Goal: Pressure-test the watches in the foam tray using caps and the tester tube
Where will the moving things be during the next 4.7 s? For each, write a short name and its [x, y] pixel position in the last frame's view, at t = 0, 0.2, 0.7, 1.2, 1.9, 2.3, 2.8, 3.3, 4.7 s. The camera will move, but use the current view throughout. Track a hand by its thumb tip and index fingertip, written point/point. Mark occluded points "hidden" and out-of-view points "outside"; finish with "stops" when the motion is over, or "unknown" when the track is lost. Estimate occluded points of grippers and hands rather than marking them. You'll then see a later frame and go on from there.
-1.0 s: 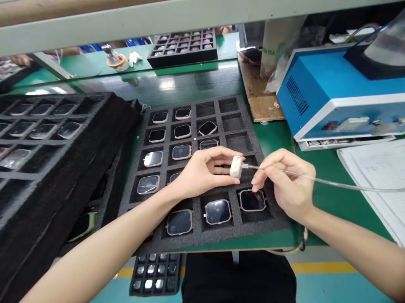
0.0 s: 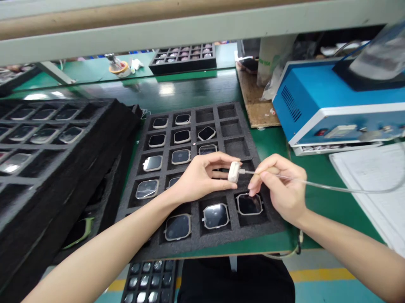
clear tester tube with metal nozzle: [339, 189] [341, 187] [347, 187] stops

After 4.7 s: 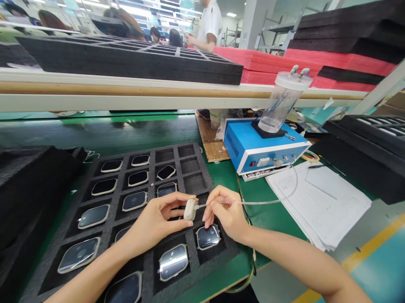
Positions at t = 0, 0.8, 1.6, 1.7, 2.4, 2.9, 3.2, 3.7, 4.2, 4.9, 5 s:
clear tester tube with metal nozzle: [266, 202] [266, 202] [266, 202] [266, 202] [276, 210] [282, 208] [283, 207] [281, 210] [274, 210] [280, 209] [281, 211]
silver smartwatch body: [190, 210] [190, 210] [190, 210] [190, 210] [196, 204] [207, 211] stops
silver smartwatch body: [208, 237] [208, 237] [208, 237] [208, 237] [208, 237] [208, 237] [217, 235] [194, 217] [181, 220] [214, 236] [202, 223]
left hand: [194, 222]/[197, 201] [194, 223]/[197, 202] [193, 223]/[197, 202] [193, 223]/[197, 202] [195, 205]/[201, 194] [205, 208]/[206, 214] [215, 249]/[212, 237] [193, 226]/[198, 199] [191, 221]/[198, 212] [217, 256]/[220, 229] [210, 238]/[209, 214]
right hand: [209, 205]/[209, 206] [207, 206]/[208, 206] [206, 205]/[209, 206] [207, 205]/[209, 206] [220, 194]/[219, 198] [221, 193]/[221, 196] [221, 194]/[221, 196] [221, 198]/[221, 200] [218, 202]/[217, 206] [224, 197]/[223, 199] [224, 199]/[223, 201]

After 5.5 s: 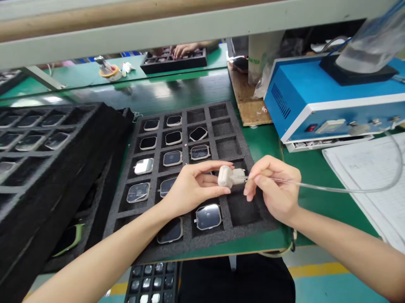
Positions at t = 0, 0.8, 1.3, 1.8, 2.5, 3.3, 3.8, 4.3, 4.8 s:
clear tester tube with metal nozzle: [342, 190] [317, 188] [336, 187] [342, 187] stops

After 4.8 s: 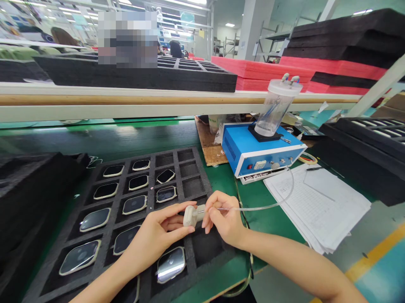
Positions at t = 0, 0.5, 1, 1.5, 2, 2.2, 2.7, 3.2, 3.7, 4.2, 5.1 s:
clear tester tube with metal nozzle: [264, 207] [263, 207] [275, 210] [276, 210] [276, 210] [276, 210] [282, 209] [278, 210] [275, 211] [270, 212] [230, 210]
silver smartwatch body: [190, 216] [190, 217] [199, 222] [208, 247] [212, 248] [207, 235] [205, 242] [216, 247] [207, 248] stops
silver smartwatch body: [171, 264] [171, 264] [171, 264] [171, 264] [171, 264] [171, 264] [171, 264] [176, 263] [180, 262] [177, 221] [180, 225]
left hand: [195, 228]/[197, 205] [196, 228]/[198, 205] [201, 237]/[201, 215] [207, 257]/[206, 244] [209, 254]/[214, 239] [208, 242]/[216, 236] [211, 239]/[219, 234] [209, 254]/[211, 242] [171, 274]/[173, 265] [180, 235]/[181, 206] [185, 241]/[185, 214]
right hand: [207, 212]/[207, 214] [207, 211]/[207, 213] [220, 196]/[219, 199] [217, 200]/[216, 202] [217, 199]/[215, 201] [219, 197]/[218, 198] [225, 190]/[226, 192] [220, 194]/[219, 196] [218, 196]/[217, 198] [212, 206]/[212, 210] [201, 215]/[201, 220]

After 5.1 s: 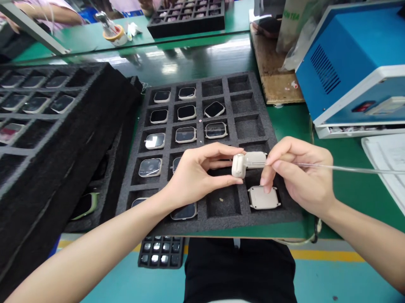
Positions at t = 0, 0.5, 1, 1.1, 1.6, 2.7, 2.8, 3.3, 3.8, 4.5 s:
clear tester tube with metal nozzle: [345, 168] [347, 168] [400, 169] [395, 170] [396, 169] [396, 171] [396, 171] [396, 170] [398, 170] outside
silver smartwatch body: [239, 166] [239, 167] [244, 166] [244, 166] [243, 166] [241, 167] [241, 167] [240, 167] [239, 167] [231, 139]
left hand: [244, 185]/[245, 155] [243, 186]/[247, 154] [239, 179]/[243, 155] [239, 178]/[242, 155] [239, 178]/[240, 156] [240, 179]/[242, 156] [240, 179]/[242, 156] [238, 180]/[240, 157] [238, 179]/[240, 157] [236, 146]/[227, 122]
right hand: [272, 161]/[271, 167] [271, 163]/[273, 169] [268, 168]/[267, 165] [267, 168]/[267, 164] [266, 169]/[265, 165] [267, 170]/[266, 165] [267, 170]/[266, 165] [266, 170]/[265, 165] [266, 171]/[266, 166] [296, 148]/[293, 152]

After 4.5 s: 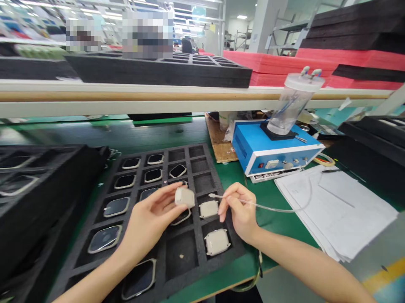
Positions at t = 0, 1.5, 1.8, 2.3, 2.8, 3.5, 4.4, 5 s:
clear tester tube with metal nozzle: [282, 210] [287, 210] [284, 208] [254, 207] [246, 206] [268, 202] stops
silver smartwatch body: [185, 198] [203, 185] stops
silver smartwatch body: [182, 216] [185, 215] [190, 206] [192, 210] [192, 210] [195, 212] stops
left hand: [188, 203]/[183, 185] [182, 222]/[184, 215] [194, 217]/[196, 194] [197, 223]/[199, 198] [197, 225]/[200, 199] [197, 224]/[199, 202] stops
right hand: [224, 198]/[223, 200] [218, 204]/[220, 208] [215, 209]/[217, 211] [212, 207]/[213, 210] [210, 206]/[211, 209] [213, 210]/[213, 209] stops

